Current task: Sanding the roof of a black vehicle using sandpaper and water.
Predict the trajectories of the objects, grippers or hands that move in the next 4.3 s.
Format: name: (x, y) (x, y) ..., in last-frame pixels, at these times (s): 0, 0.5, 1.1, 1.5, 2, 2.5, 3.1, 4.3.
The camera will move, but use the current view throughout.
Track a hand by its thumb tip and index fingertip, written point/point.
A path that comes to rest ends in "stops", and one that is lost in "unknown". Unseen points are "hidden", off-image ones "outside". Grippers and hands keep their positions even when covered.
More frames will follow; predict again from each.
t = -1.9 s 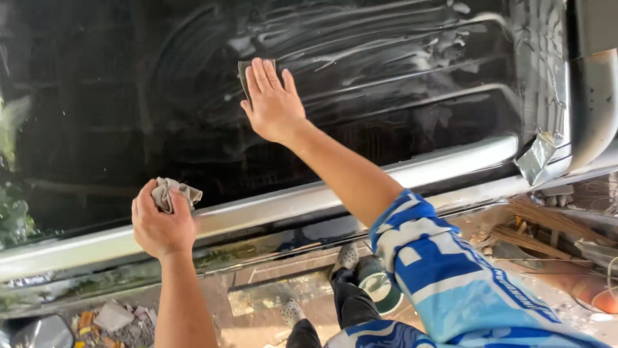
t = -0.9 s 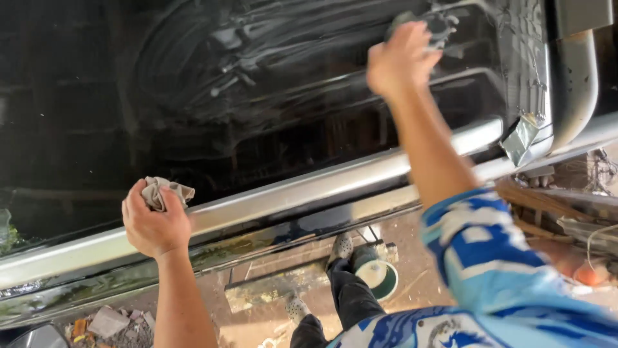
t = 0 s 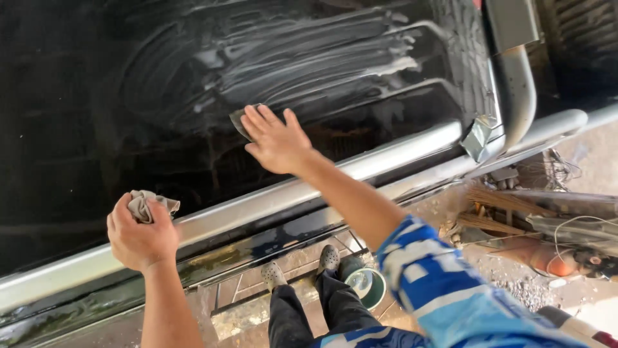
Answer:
dark gray sandpaper piece: (247, 122) (281, 103) (272, 111) (360, 68) (385, 61) (405, 55) (379, 50) (347, 336)
crumpled gray rag: (152, 206) (152, 195) (144, 187) (149, 181) (146, 180) (144, 184) (142, 182) (225, 325)
left hand: (152, 200)/(135, 195) (152, 191)/(131, 186) (143, 181)/(123, 176) (147, 177)/(126, 173) (146, 176)/(124, 171) (143, 176)/(121, 171) (141, 174)/(121, 168) (189, 319)/(217, 311)
right hand: (249, 149)/(246, 117) (266, 128)/(279, 101) (247, 128)/(276, 97) (332, 75)/(370, 66) (359, 58)/(391, 58) (378, 53)/(408, 52) (361, 64)/(382, 41) (362, 347)/(339, 331)

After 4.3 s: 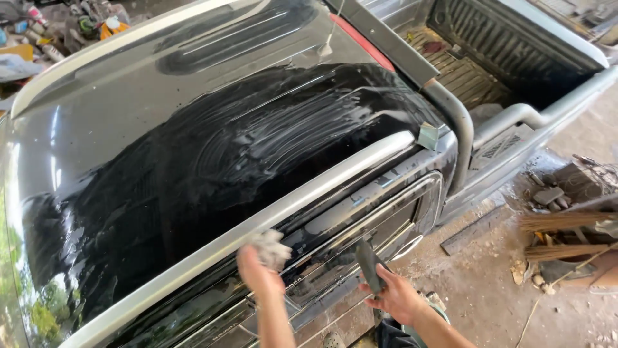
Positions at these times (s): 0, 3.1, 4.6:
dark gray sandpaper piece: (369, 267) hidden (340, 176)
crumpled gray rag: (269, 249) (496, 324) (380, 160)
right hand: (381, 265)/(365, 270) (511, 319)/(488, 313) (377, 161)/(380, 158)

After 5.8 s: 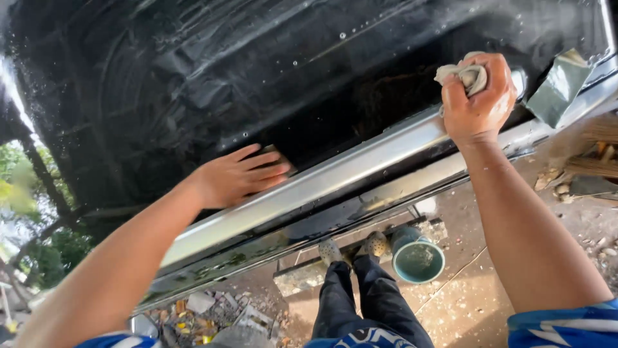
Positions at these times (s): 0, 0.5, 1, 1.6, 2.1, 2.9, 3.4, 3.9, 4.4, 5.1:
dark gray sandpaper piece: (276, 162) (325, 114) (382, 66) (345, 71) (339, 69) (295, 94) (353, 54) (219, 241) (266, 160) (188, 198)
crumpled gray rag: (464, 77) (468, 79) (470, 74) (469, 69) (471, 66) (478, 66) (474, 60) (468, 60) (474, 51) (473, 51)
left hand: (260, 197)/(292, 175) (324, 159)/(341, 125) (375, 123)/(386, 79) (348, 120)/(360, 83) (348, 117)/(358, 80) (313, 139)/(318, 99) (373, 96)/(378, 61) (238, 248)/(219, 235) (292, 191)/(282, 167) (239, 191)/(207, 178)
right hand: (458, 83)/(468, 75) (461, 83)/(472, 74) (466, 84)/(473, 70) (461, 75)/(471, 66) (468, 75)/(476, 63) (476, 74)/(483, 61) (472, 71)/(478, 56) (471, 68)/(476, 53) (474, 60)/(478, 40) (470, 61)/(475, 48)

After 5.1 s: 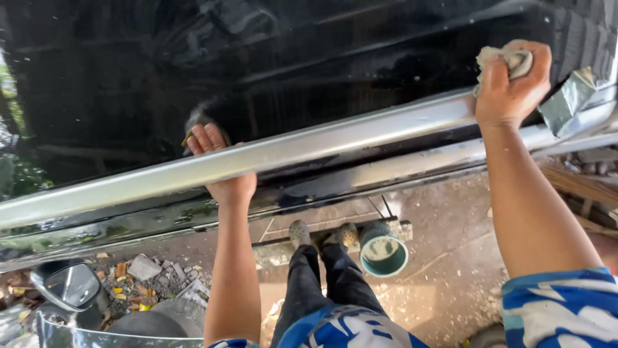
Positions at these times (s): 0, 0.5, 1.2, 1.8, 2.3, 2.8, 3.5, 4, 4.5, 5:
dark gray sandpaper piece: (203, 136) (167, 120) (100, 158) hidden hidden hidden hidden (138, 228) (76, 201) (141, 137)
crumpled gray rag: (504, 64) (514, 46) (507, 47) hidden hidden (182, 153) (412, 60) (443, 16) (435, 52) (428, 58)
left hand: (256, 144)/(228, 121) (221, 140)/(195, 119) (155, 150)/(119, 140) (203, 178)/(178, 164) (228, 170)/(230, 153) (241, 167)/(230, 152) (169, 228)/(151, 207) (164, 217)/(141, 205) (131, 184)/(120, 172) (192, 160)/(160, 144)
right hand: (499, 71)/(507, 61) (516, 46)/(508, 42) (511, 50)/(505, 43) unknown

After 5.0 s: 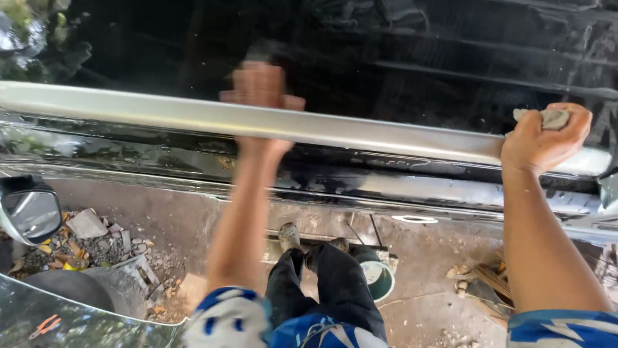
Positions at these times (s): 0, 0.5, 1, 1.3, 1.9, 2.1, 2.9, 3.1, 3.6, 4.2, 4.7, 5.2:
dark gray sandpaper piece: (261, 64) (393, 95) (369, 98) (215, 67) hidden hidden hidden (288, 168) (344, 149) (415, 125) (456, 126) (349, 90)
crumpled gray rag: (545, 118) (546, 118) (538, 123) (542, 123) (551, 129) (540, 129) (533, 124) (534, 128) (535, 131) (537, 134) (530, 137) (528, 142)
left hand: (291, 110)/(272, 79) (395, 132)/(398, 104) (380, 124)/(374, 90) (246, 95)/(223, 69) (317, 155)/(307, 129) (395, 188)/(389, 160) (421, 191)/(417, 163) (318, 178)/(307, 152) (431, 191)/(426, 165) (418, 152)/(418, 137) (458, 150)/(463, 123) (372, 122)/(364, 102)
right hand: (537, 130)/(549, 115) (540, 131)/(552, 117) (535, 133)/(547, 119) (536, 133)/(549, 119) (543, 136)/(560, 123) (534, 133)/(549, 121) (526, 129)/(542, 118) (527, 129)/(544, 119) (527, 128)/(543, 123) (531, 132)/(547, 124) (525, 134)/(542, 127) (522, 136)/(538, 131)

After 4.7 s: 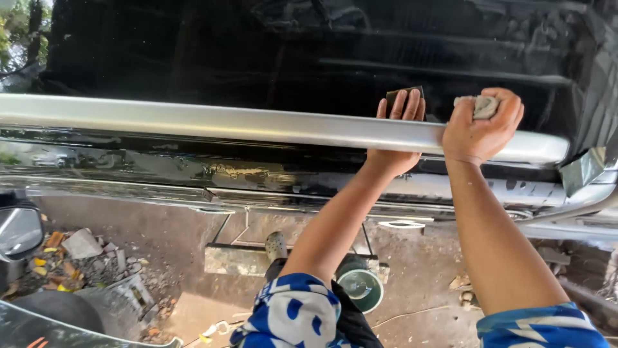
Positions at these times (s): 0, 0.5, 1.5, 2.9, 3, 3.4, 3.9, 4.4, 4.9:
dark gray sandpaper piece: (405, 101) (300, 74) (263, 82) (352, 232) (370, 247) (400, 210) (368, 156) (349, 155) (352, 156)
crumpled gray rag: (480, 106) (477, 111) (477, 106) (314, 262) (318, 217) (322, 91) (314, 68) (317, 62) (314, 60)
left hand: (410, 124)/(411, 97) (327, 105)/(315, 84) (296, 110)/(281, 100) (330, 213)/(324, 211) (336, 203)/(315, 192) (337, 96)/(326, 75) (332, 70)/(319, 62) (329, 64)/(315, 58) (327, 62)/(314, 54)
right hand: (475, 104)/(488, 94) (472, 106)/(485, 98) (471, 103)/(484, 95) (357, 259)/(338, 227) (376, 257)/(356, 222) (405, 223)/(423, 188) (352, 154)/(372, 155) (343, 158)/(365, 146) (356, 160)/(385, 148)

